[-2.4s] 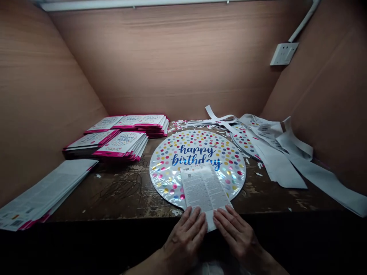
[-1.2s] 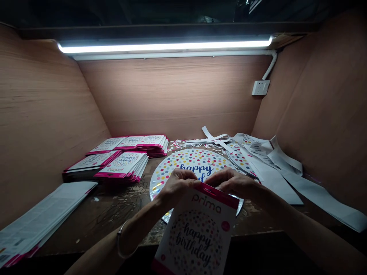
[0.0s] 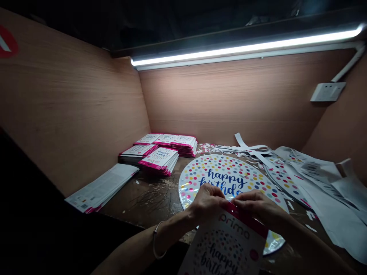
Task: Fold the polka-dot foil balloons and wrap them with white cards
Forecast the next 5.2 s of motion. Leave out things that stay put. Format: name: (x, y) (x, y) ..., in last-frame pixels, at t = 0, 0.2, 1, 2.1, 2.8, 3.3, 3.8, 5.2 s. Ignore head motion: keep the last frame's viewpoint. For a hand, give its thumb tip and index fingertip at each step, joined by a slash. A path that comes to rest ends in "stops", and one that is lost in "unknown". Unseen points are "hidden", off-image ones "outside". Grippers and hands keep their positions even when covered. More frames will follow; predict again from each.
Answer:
pink and white birthday card sleeve: (225, 248) (229, 249) (217, 201) (166, 136) stops
polka-dot foil balloon: (228, 186) (228, 186) (228, 186) (228, 186) (229, 189) (230, 187) (231, 186) (226, 175)
left hand: (231, 205)/(227, 206) (231, 208)/(228, 209) (189, 168)/(187, 172) (175, 133)/(173, 135) (219, 210)/(224, 203) (218, 211)/(220, 213) (218, 194)/(212, 201) (201, 173)/(201, 160)
right hand: (237, 209)/(232, 211) (236, 217)/(232, 214) (236, 198)/(229, 196) (238, 211)/(231, 204) (225, 234)/(226, 236) (227, 206)/(232, 214) (248, 217)/(243, 216) (242, 163)/(245, 170)

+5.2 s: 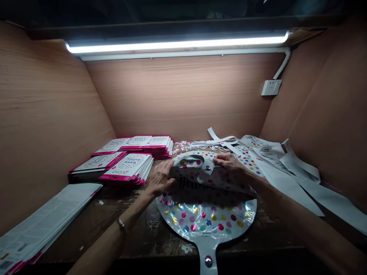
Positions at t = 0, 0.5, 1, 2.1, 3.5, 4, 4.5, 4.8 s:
polka-dot foil balloon: (201, 174) (203, 182) (203, 172) (205, 111) (206, 190) (205, 194) (189, 173) (199, 192)
left hand: (176, 178)/(175, 164) (167, 181)/(166, 185) (171, 167)/(168, 172) (159, 108)/(159, 108) (204, 203)/(205, 206) (200, 205)/(203, 203) (162, 181)/(163, 185) (190, 193)/(189, 180)
right hand: (214, 159)/(217, 166) (247, 192)/(243, 195) (233, 166)/(236, 170) (254, 102)/(254, 104) (177, 183)/(176, 183) (174, 181)/(176, 179) (207, 199)/(201, 205) (200, 233)/(201, 238)

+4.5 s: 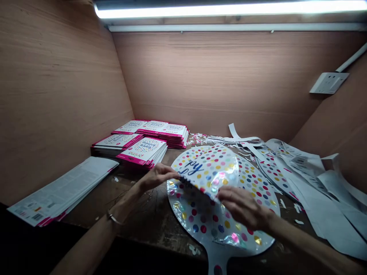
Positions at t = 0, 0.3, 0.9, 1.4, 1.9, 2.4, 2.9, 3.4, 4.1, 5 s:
polka-dot foil balloon: (208, 170) (213, 190) (212, 198) (210, 199) (203, 183) (201, 188) (207, 177) (204, 175) (211, 187) (225, 187)
pink and white birthday card sleeve: (66, 188) (66, 188) (66, 188) (66, 188) (66, 188) (66, 188) (66, 188) (66, 188) (66, 188) (47, 194)
left hand: (178, 172)/(177, 175) (204, 189)/(203, 175) (205, 205)/(204, 181) (197, 222)/(210, 214) (185, 181)/(186, 183) (196, 176)/(194, 176) (204, 170)/(199, 173) (203, 161)/(200, 161) (208, 183)/(206, 182) (29, 223)/(46, 208)
right hand: (233, 208)/(223, 211) (213, 237)/(212, 241) (212, 171)/(209, 163) unknown

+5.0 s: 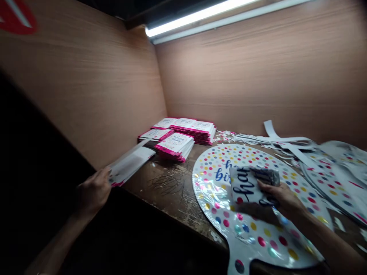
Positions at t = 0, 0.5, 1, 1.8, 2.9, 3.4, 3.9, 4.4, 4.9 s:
polka-dot foil balloon: (252, 186) (312, 193) (297, 199) (262, 191) hidden hidden hidden hidden hidden
pink and white birthday card sleeve: (118, 163) (233, 189) (220, 186) (219, 187) (223, 188) (219, 185) (218, 186) stops
left hand: (110, 178)/(117, 171) (235, 214)/(228, 204) (269, 219)/(254, 209) (271, 222)/(256, 210) (215, 185)/(214, 173) (213, 182)/(215, 172) (213, 183)/(215, 173) (235, 209)/(235, 196) (239, 219)/(236, 198)
right hand: (257, 183)/(256, 180) (319, 191)/(325, 190) (303, 195)/(305, 194) (267, 193)/(269, 191) (244, 202)/(234, 197) unknown

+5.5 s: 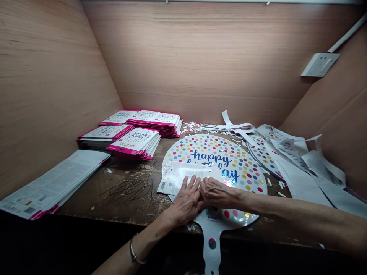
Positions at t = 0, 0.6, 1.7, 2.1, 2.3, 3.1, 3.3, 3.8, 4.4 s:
pink and white birthday card sleeve: (189, 180) (190, 183) (190, 181) (192, 182) (193, 181) (192, 180) (196, 183) (195, 182) (192, 188)
left hand: (206, 203)/(206, 186) (209, 205)/(205, 187) (206, 203)/(205, 186) (204, 203)/(204, 190) (204, 201)/(205, 191) (207, 204)/(208, 190) (202, 199)/(204, 197) (197, 224)/(194, 207) (184, 222)/(188, 219)
right hand: (209, 188)/(205, 192) (209, 185)/(211, 190) (207, 195)/(207, 198) (234, 152)/(232, 157) (226, 174)/(226, 175) (212, 186)/(211, 190) (248, 157)/(244, 161) (217, 219)/(209, 202) (211, 216)/(208, 218)

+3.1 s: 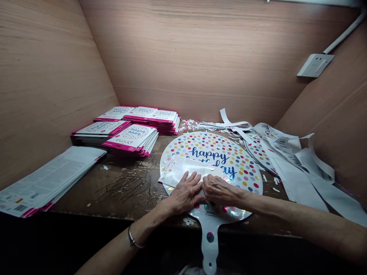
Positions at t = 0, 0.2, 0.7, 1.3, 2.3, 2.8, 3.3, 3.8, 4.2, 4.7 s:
pink and white birthday card sleeve: (190, 176) (194, 179) (194, 178) (190, 184) (187, 176) (184, 206) (211, 202) (197, 231) (197, 230) (188, 230)
left hand: (205, 199)/(206, 186) (200, 194)/(202, 192) (195, 218)/(192, 202) (182, 217)/(187, 214) (183, 193)/(180, 195) (180, 250)/(189, 236) (216, 191)/(210, 210) (205, 177)/(201, 184) (205, 180)/(200, 188) (207, 187)/(203, 194)
right hand: (210, 182)/(209, 186) (245, 154)/(241, 158) (215, 214)/(207, 198) (209, 211)/(206, 213) (202, 190)/(205, 191) (206, 239)/(197, 229) (236, 192)/(217, 181) (216, 182)/(207, 182) (215, 185)/(208, 185) (215, 195)/(207, 195)

